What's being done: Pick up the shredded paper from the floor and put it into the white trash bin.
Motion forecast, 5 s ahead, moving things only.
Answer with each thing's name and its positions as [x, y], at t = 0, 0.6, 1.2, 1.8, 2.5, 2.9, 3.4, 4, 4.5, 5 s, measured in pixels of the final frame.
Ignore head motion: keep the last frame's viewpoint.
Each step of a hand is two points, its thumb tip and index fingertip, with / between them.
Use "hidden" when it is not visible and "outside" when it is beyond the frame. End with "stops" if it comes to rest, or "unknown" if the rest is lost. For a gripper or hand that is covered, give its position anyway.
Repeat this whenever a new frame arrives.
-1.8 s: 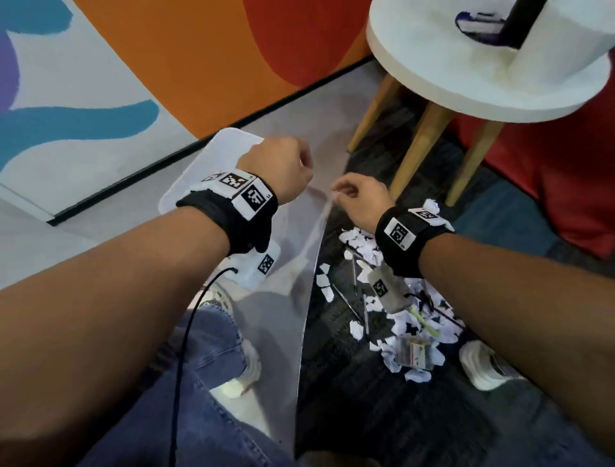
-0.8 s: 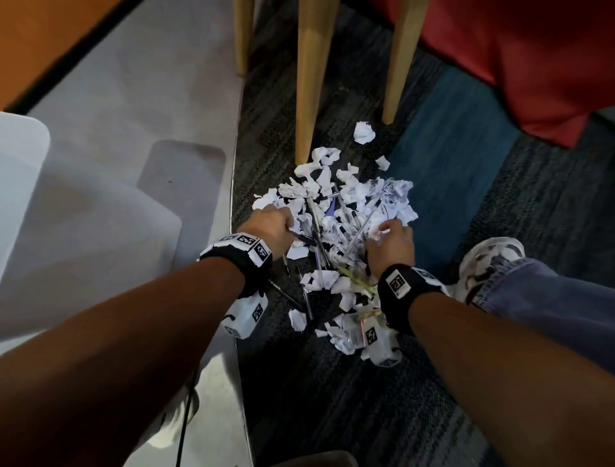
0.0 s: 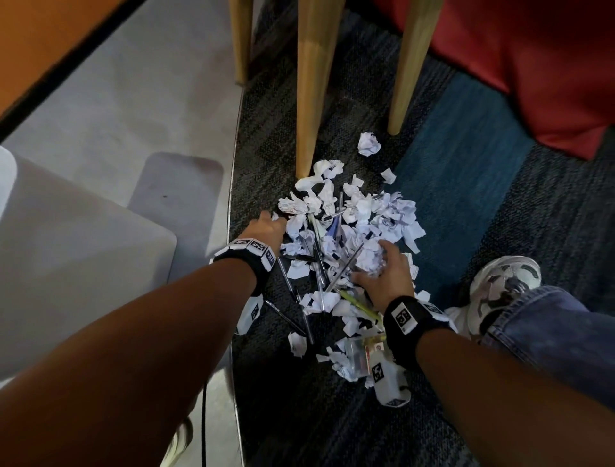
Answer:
white paper scrap: [275, 217] [275, 223] [110, 193] outside hidden hidden hidden hidden hidden hidden
crumpled white paper wad: [370, 257] [388, 267] [251, 218] outside hidden hidden hidden hidden hidden hidden
small white paper scraps: [243, 302] [243, 302] [243, 302] [243, 302] [243, 302] [243, 302] [243, 302] [250, 306] [259, 314] [257, 305]
left hand: [268, 243]/[278, 231] [273, 246]/[265, 230] [72, 212]/[82, 225] outside outside [187, 290]/[199, 277] [229, 293]/[225, 282] [242, 293]/[239, 293] [262, 331]/[255, 303] [254, 304]/[252, 302]
right hand: [354, 275]/[379, 241] [397, 278]/[392, 245] [253, 219]/[253, 186] outside [70, 222]/[69, 200] [247, 295]/[255, 296] [253, 282]/[245, 275] [250, 270]/[251, 272] [287, 338]/[271, 333] [295, 338]/[280, 334]

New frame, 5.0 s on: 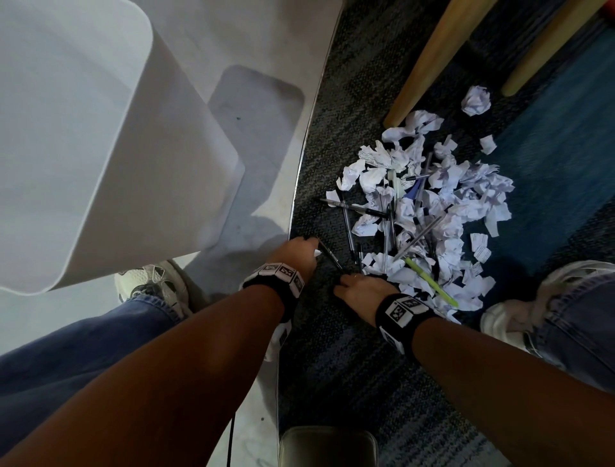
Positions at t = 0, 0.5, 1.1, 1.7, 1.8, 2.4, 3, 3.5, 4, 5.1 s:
small white paper scraps: [318, 253] [314, 256] [312, 258] [279, 192] [229, 159] outside hidden hidden hidden hidden
white paper scrap: hidden [351, 299] [340, 271] [318, 212] [282, 201] hidden hidden hidden hidden hidden
small white paper scraps: hidden hidden hidden hidden hidden hidden hidden hidden [385, 267] [419, 267]
left hand: [315, 252]/[311, 249] [312, 256]/[307, 256] [312, 257]/[304, 263] [281, 196]/[278, 174] [231, 159]/[230, 132] outside/[8, 117] [31, 177]/[58, 157] [215, 100]/[246, 102] [364, 256]/[361, 258] [363, 269]/[364, 266]
right hand: [351, 294]/[334, 287] [351, 295]/[351, 289] [363, 303]/[357, 305] [322, 213]/[321, 216] [297, 190]/[288, 194] [53, 134]/[28, 143] [78, 121]/[68, 90] [295, 119]/[293, 107] [409, 275]/[406, 268] [423, 271]/[413, 261]

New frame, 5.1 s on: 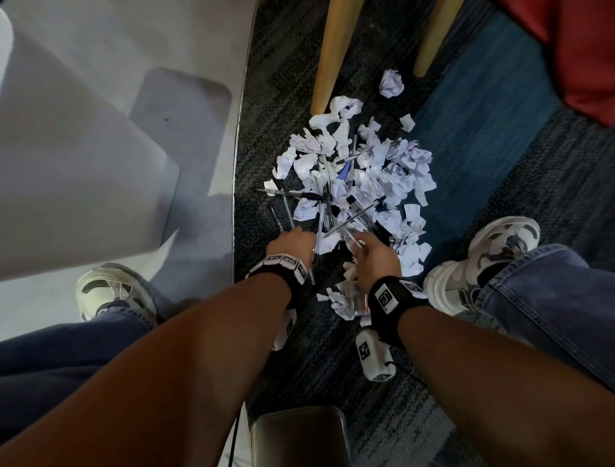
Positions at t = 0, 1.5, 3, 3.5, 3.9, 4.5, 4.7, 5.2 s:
small white paper scraps: [357, 242] outside hidden hidden hidden hidden hidden hidden
white paper scrap: [328, 243] [328, 243] [328, 243] [302, 229] [300, 220] [274, 252] [162, 254] hidden
left hand: [307, 251]/[308, 248] outside [288, 259]/[291, 255] [303, 246]/[300, 235] [299, 239]/[295, 228] [264, 218]/[270, 206] [237, 173]/[245, 167] outside
right hand: [360, 244]/[351, 237] outside [324, 264]/[327, 254] [313, 247]/[308, 237] [316, 249]/[316, 247] [345, 238]/[345, 234] [308, 176]/[304, 187] outside

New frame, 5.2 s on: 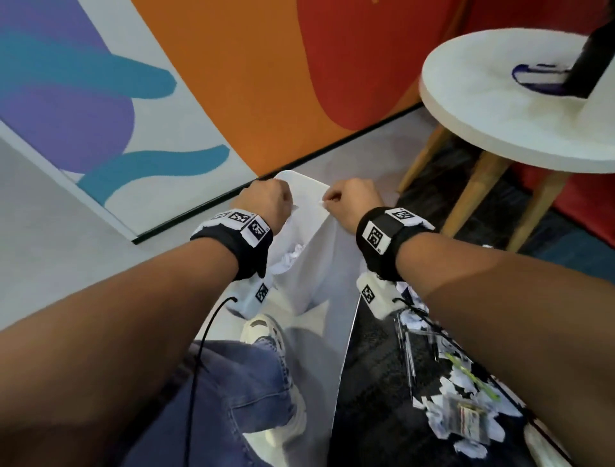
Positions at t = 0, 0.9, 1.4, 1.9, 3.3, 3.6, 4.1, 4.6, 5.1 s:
small crumpled paper piece: hidden hidden hidden [443, 315] [348, 194] [276, 219] hidden hidden hidden
crumpled white paper wad: hidden hidden [474, 318] [464, 318] [383, 201] [306, 204] hidden hidden hidden
left hand: [287, 198]/[288, 203] [420, 261]/[428, 262] [436, 306]/[441, 309] [428, 317]/[446, 306] [353, 191]/[348, 191] [281, 218]/[277, 217] [291, 213]/[296, 206] [415, 277]/[419, 278] [416, 315]/[416, 307]
right hand: [327, 203]/[322, 205] [445, 286]/[443, 294] [478, 342]/[481, 341] [470, 334]/[461, 309] [382, 209]/[389, 191] [308, 209]/[305, 197] [328, 220]/[326, 199] [442, 318]/[435, 315] [468, 328]/[467, 312]

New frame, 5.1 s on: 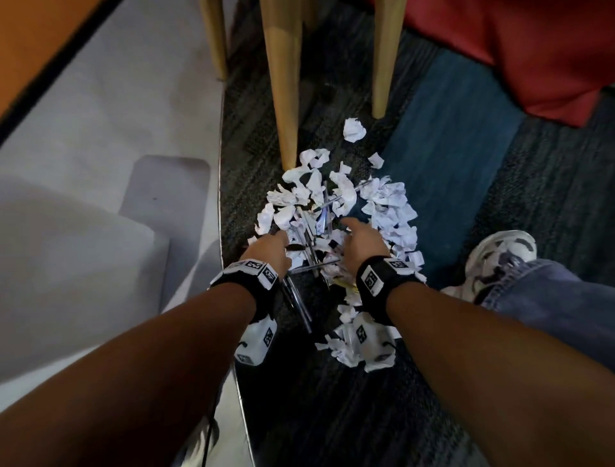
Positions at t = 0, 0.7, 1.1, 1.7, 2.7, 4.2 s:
crumpled white paper wad: hidden [355, 225] [271, 188] outside hidden hidden
small crumpled paper piece: [294, 258] [297, 245] [203, 210] outside hidden hidden
left hand: [287, 257]/[286, 244] [287, 251]/[296, 238] [183, 219]/[205, 199] outside [200, 221]/[218, 201] [331, 276]/[346, 272]
right hand: [348, 242]/[344, 221] [364, 225]/[365, 211] [275, 192]/[279, 175] outside [259, 245]/[258, 242] [385, 253]/[384, 246]

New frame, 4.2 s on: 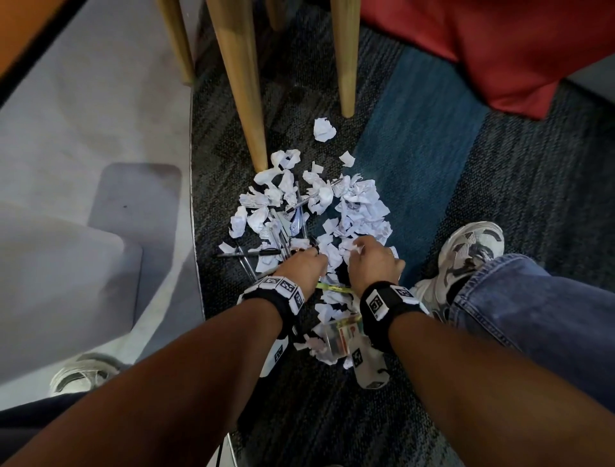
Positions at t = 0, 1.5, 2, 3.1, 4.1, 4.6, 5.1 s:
small crumpled paper piece: [327, 256] outside hidden hidden hidden hidden hidden
crumpled white paper wad: [352, 247] outside outside hidden hidden hidden hidden
bunch of white paper shreds: hidden hidden hidden hidden [310, 270] [287, 253] [8, 275]
bunch of white paper shreds: hidden hidden hidden [344, 253] [365, 259] [350, 229] [91, 207]
left hand: [306, 276]/[320, 271] outside outside [259, 237]/[273, 237] [292, 271]/[297, 267] [274, 240]/[278, 233] outside
right hand: [358, 250]/[357, 243] outside outside [346, 264]/[346, 262] [362, 265]/[363, 253] [348, 233]/[352, 220] [75, 208]/[68, 192]

